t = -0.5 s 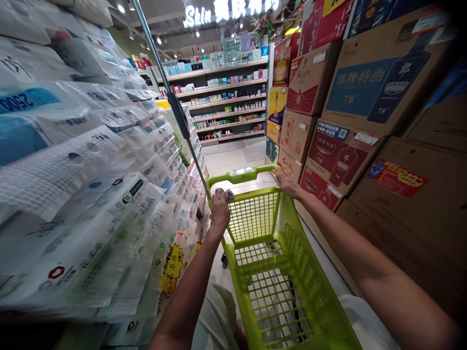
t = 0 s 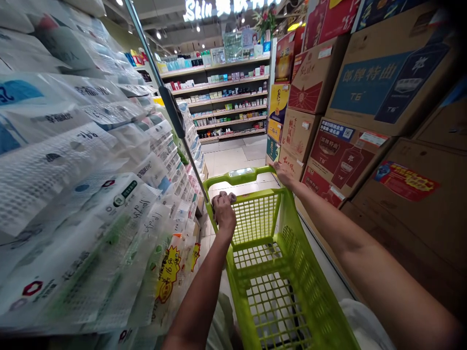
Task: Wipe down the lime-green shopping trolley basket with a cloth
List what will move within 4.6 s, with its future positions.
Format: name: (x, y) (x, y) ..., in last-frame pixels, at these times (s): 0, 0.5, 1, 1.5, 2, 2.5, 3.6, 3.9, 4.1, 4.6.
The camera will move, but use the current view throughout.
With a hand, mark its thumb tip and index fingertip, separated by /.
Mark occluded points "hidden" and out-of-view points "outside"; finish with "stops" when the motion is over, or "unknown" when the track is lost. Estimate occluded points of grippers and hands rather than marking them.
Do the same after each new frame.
pale purple-grey cloth: (226, 198) (233, 198) (249, 194) (267, 203) (260, 204) (251, 210) (239, 206) (236, 205) (237, 212) (237, 201)
left hand: (227, 204)/(231, 193) (235, 201)/(239, 194) (251, 196)/(254, 190) (272, 211)/(280, 206) (265, 215)/(272, 214) (256, 217)/(264, 216) unknown
right hand: (275, 161)/(268, 164) (271, 165)/(267, 165) (272, 162)/(267, 165) (273, 163)/(267, 165) (272, 164)/(266, 165) (275, 165)/(269, 165) (282, 165)/(277, 165) stops

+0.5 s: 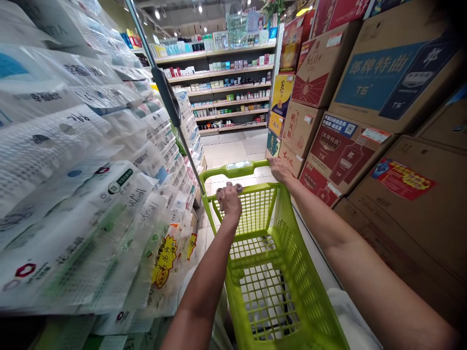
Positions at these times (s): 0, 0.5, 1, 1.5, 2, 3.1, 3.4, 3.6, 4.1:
lime-green shopping trolley: (260, 258) (262, 252) (259, 250) (261, 251) (263, 254) (266, 251) stops
pale purple-grey cloth: (230, 191) (246, 188) (263, 197) (257, 198) (247, 203) (236, 200) (233, 198) (234, 205) (234, 195)
left hand: (232, 194)/(236, 187) (248, 189)/(252, 183) (268, 205)/(276, 201) (261, 209)/(267, 208) (252, 211)/(260, 210) unknown
right hand: (270, 159)/(265, 160) (270, 157)/(265, 159) (271, 158)/(266, 160) (270, 158)/(265, 159) (273, 160)/(268, 160) (280, 159)/(275, 160) stops

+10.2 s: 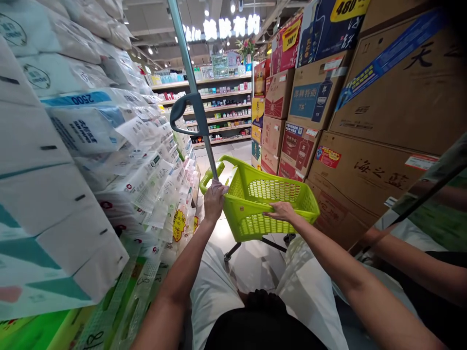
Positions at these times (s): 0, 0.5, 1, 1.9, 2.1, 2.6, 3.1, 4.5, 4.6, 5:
lime-green shopping trolley: (263, 200) (268, 202) (265, 201) (267, 201) (267, 202) (269, 203) (272, 202) stops
pale purple-grey cloth: (217, 187) (224, 211) (229, 212) (239, 224) (237, 212) (236, 208) (240, 209) (217, 197) (220, 196) (228, 200)
left hand: (221, 196)/(224, 188) (225, 213)/(228, 206) (239, 215)/(234, 204) (243, 227)/(240, 217) (240, 216)/(234, 207) (239, 214)/(229, 205) (242, 215)/(236, 208) (221, 195)/(221, 190) (219, 192)/(221, 190) (235, 205)/(234, 199)
right hand: (263, 214)/(269, 210) (254, 207)/(261, 207) (254, 204)/(260, 208) (255, 206)/(261, 209) (256, 206)/(262, 209) (258, 207)/(264, 210) (262, 207)/(265, 210) (263, 208)/(266, 210) (262, 206)/(265, 210) (260, 199)/(257, 209)

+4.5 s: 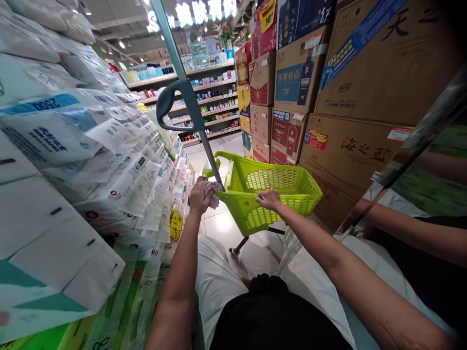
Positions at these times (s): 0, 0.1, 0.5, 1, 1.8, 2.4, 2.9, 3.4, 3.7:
lime-green shopping trolley: (264, 192) (264, 191) (267, 190) (264, 187) (261, 190) (257, 187) stops
pale purple-grey cloth: (209, 193) (212, 191) (220, 194) (210, 184) (211, 197) (221, 203) (228, 193) (231, 191) (232, 190)
left hand: (213, 190)/(213, 185) (211, 187)/(213, 186) (228, 199)/(226, 193) (212, 182)/(216, 181) (210, 193)/(211, 188) (217, 202)/(214, 192) (228, 190)/(230, 191) unknown
right hand: (256, 197)/(260, 199) (255, 196)/(259, 199) (253, 189)/(251, 199) (253, 187)/(251, 196) (251, 189)/(252, 199) (259, 186)/(261, 197) (261, 187)/(264, 197) (256, 188)/(257, 197) (259, 186)/(262, 194)

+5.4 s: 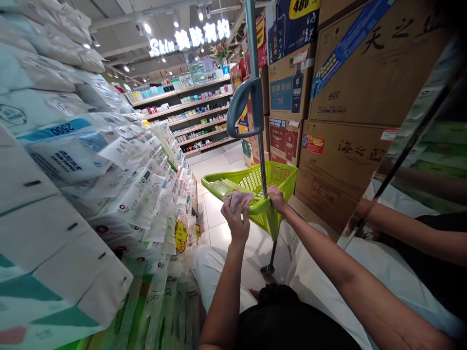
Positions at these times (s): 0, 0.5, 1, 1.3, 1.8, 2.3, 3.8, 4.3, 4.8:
pale purple-grey cloth: (239, 202) (232, 204) (228, 197) (226, 192) (223, 193) (222, 194) (224, 183) (236, 183) (239, 185)
right hand: (267, 191)/(270, 199) (268, 189)/(274, 199) (274, 189)/(273, 195) (258, 204)/(255, 189) (240, 211)/(250, 208) (252, 206)/(262, 211) (257, 204)/(266, 209) (259, 202)/(268, 209) (265, 200)/(273, 209)

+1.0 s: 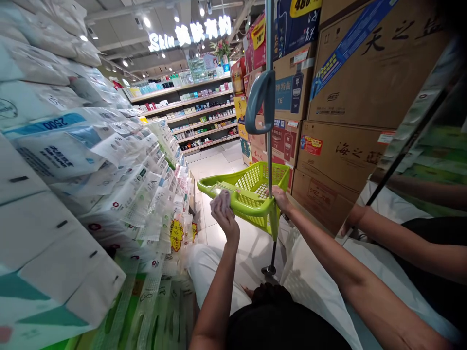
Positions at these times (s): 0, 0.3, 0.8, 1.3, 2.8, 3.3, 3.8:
pale purple-grey cloth: (225, 197) (223, 192) (220, 194) (220, 194) (222, 183) (234, 184) (237, 185)
right hand: (272, 190)/(271, 196) (256, 205)/(253, 190) (237, 211)/(247, 209) (250, 207)/(260, 212) (254, 205)/(263, 210) (256, 203)/(265, 210) (262, 201)/(270, 210)

